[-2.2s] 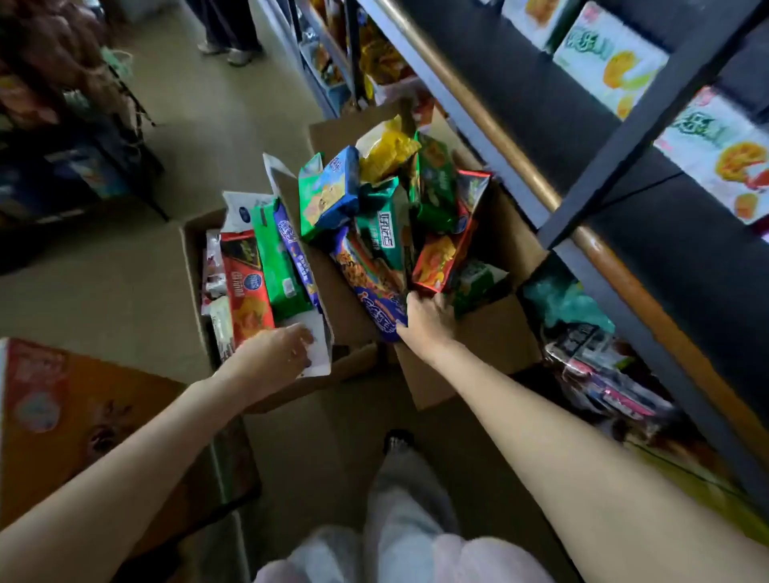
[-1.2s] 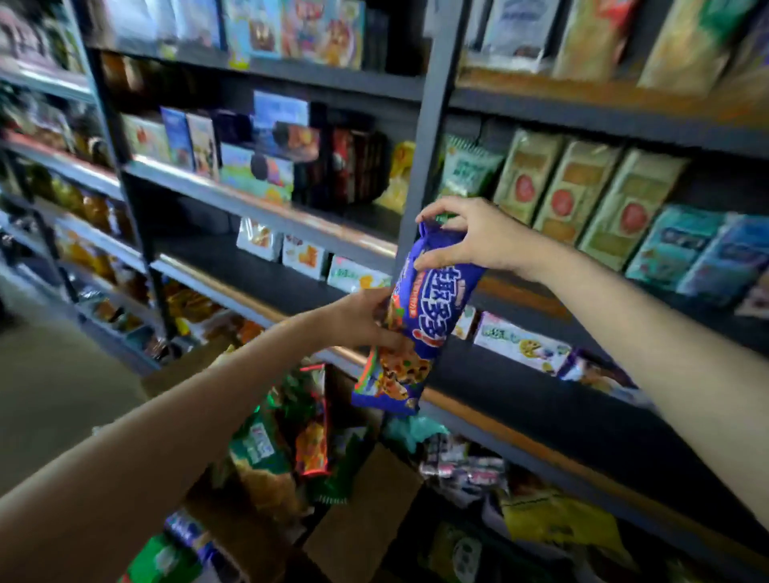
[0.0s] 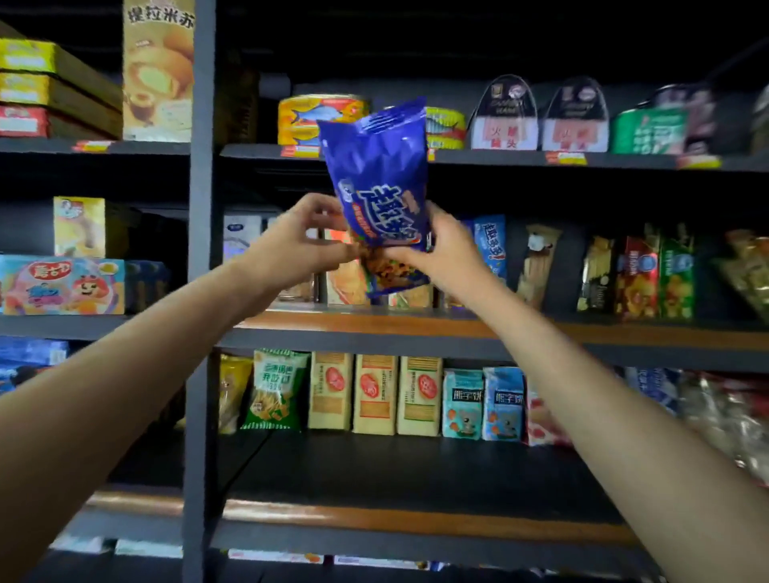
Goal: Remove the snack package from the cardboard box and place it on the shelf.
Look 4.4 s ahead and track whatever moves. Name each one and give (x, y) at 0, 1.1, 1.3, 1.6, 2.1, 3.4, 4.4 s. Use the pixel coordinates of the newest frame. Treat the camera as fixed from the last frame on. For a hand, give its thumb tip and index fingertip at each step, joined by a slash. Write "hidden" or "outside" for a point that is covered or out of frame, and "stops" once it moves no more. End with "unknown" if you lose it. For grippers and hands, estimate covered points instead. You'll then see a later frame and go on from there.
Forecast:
purple cookie pack: (380, 198) (457, 269) (459, 267) stops
light blue cookie pack: outside outside outside outside outside outside (531, 258)
left hand: (366, 255)/(355, 218) (435, 293)/(439, 265) (436, 293)/(438, 267) (399, 253)/(396, 236) outside outside (459, 264)/(455, 247)
right hand: (383, 248)/(400, 205) (455, 270)/(473, 251) (456, 268)/(461, 226) (436, 255)/(433, 231) outside outside (534, 263)/(541, 253)

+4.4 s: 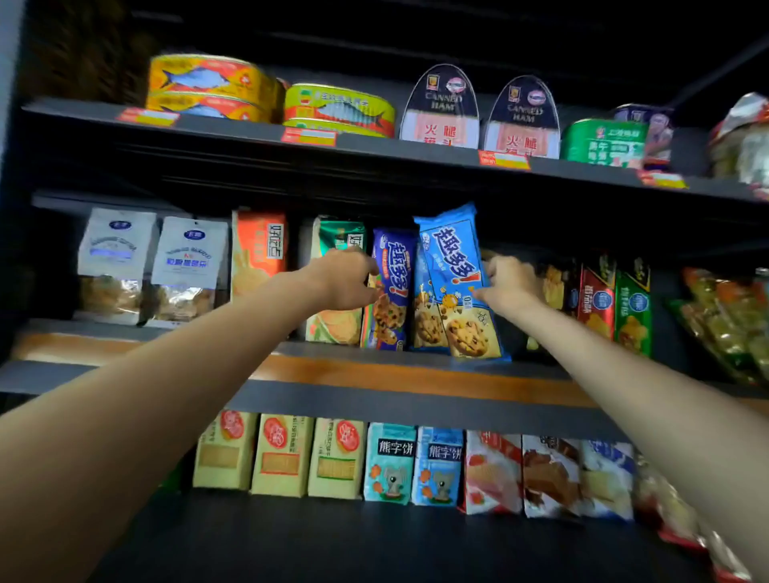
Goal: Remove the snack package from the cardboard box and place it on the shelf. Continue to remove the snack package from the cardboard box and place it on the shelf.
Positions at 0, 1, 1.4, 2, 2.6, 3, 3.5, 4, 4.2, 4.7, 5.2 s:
light blue cookie pack: (463, 286) (429, 296) stops
teal green biscuit pack: hidden hidden hidden hidden hidden hidden outside (568, 191) (551, 173) (344, 247) (327, 277)
left hand: (376, 289)/(376, 267) (390, 316)/(396, 298) (277, 268)/(289, 263) unknown
right hand: (474, 293)/(483, 281) (424, 320)/(427, 254) (372, 293)/(384, 250) outside unknown

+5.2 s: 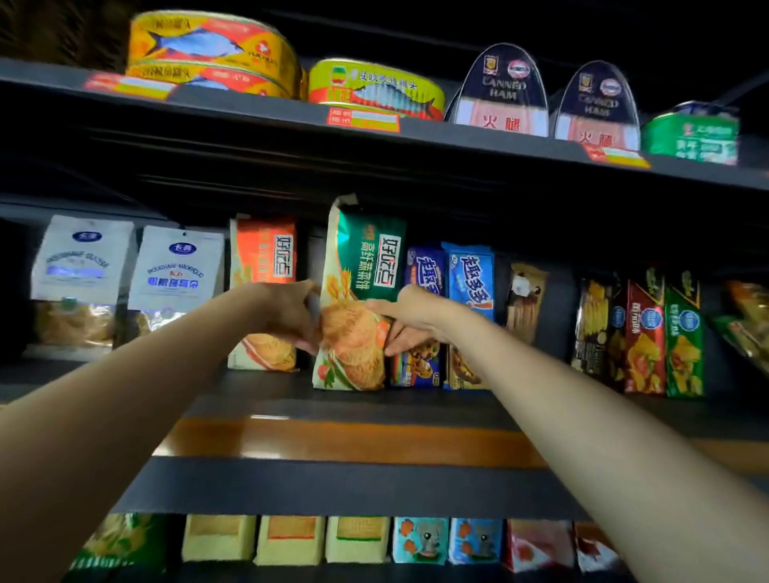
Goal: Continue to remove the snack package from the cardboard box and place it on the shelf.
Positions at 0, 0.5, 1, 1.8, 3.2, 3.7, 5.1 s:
teal green biscuit pack: (358, 298) (359, 302) (349, 304) hidden (378, 296) stops
green potato chip pack: hidden hidden hidden hidden (743, 407) outside (757, 325)
left hand: (311, 348)/(318, 319) (342, 285)/(324, 318) (282, 278)/(284, 255) unknown
right hand: (366, 302)/(392, 316) (355, 318)/(341, 240) (339, 318)/(343, 254) unknown

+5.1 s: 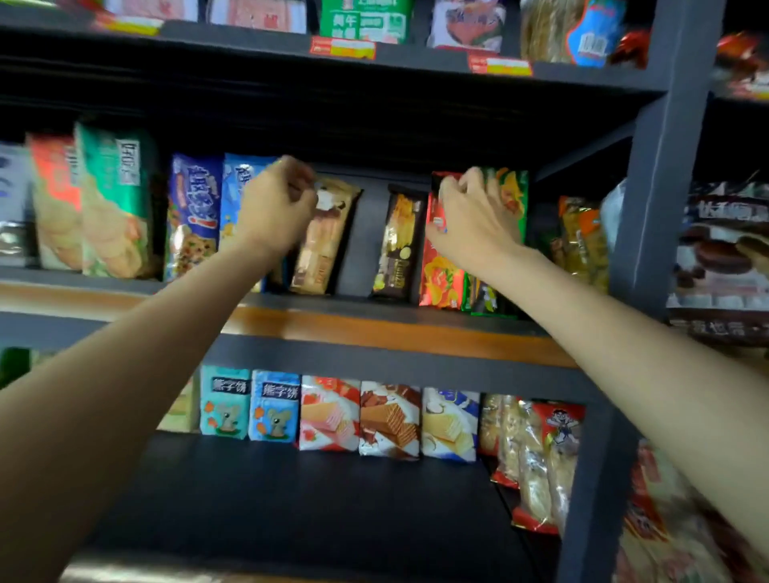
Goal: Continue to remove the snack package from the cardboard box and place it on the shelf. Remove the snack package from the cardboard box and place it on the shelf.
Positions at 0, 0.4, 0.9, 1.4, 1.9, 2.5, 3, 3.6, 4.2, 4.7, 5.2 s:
red potato chip pack: outside outside outside outside outside outside (354, 159) (421, 228) (454, 236) (452, 240) (379, 253)
left hand: (304, 187)/(309, 176) outside unknown
right hand: (432, 220)/(449, 194) outside outside outside outside outside (382, 231)/(424, 143) (424, 272)/(453, 204) (422, 267)/(470, 215) (443, 296)/(450, 208) (244, 252)/(254, 204)

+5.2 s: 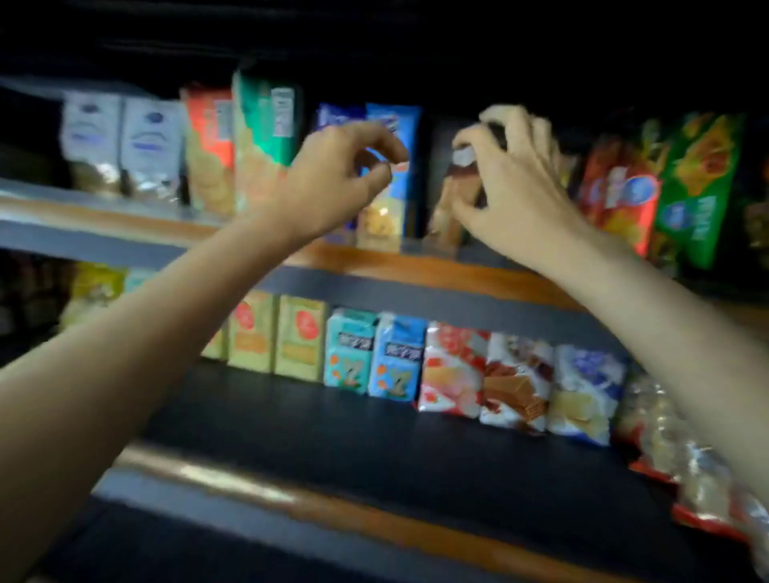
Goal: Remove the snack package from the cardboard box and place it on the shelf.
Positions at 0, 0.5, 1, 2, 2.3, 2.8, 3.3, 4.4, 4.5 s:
green and white rice cracker bag: outside outside outside outside outside (98, 311) (135, 299) (63, 301) (63, 301)
left hand: (393, 165)/(411, 159) outside outside outside outside (2, 354)/(21, 313) (117, 355)/(126, 324) outside outside
right hand: (450, 195)/(460, 141) outside outside outside outside (90, 345)/(108, 278) (122, 321)/(157, 272) outside outside

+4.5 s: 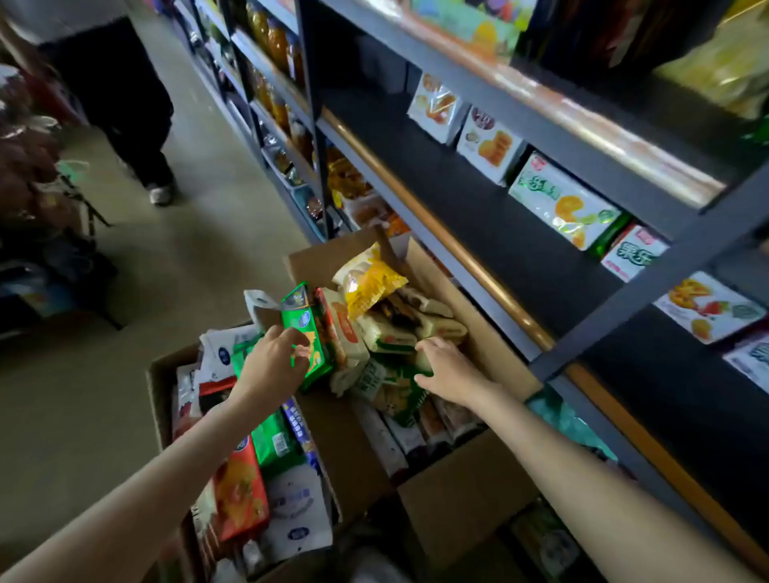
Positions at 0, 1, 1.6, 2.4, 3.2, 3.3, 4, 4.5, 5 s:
green and white rice cracker bag: (390, 385) (481, 388) outside outside outside stops
yellow rice cracker bag: (369, 280) (369, 280) (369, 280) (369, 280) (369, 280) (369, 280) (364, 277) (376, 246) (531, 20)
left hand: (298, 361)/(303, 347) (413, 389)/(407, 359) outside outside (693, 263)/(736, 228) (506, 275)/(524, 250) (278, 320)/(281, 309) (310, 280)/(316, 285) (524, 76)/(494, 42)
right hand: (412, 372)/(414, 345) (493, 415)/(519, 358) unknown

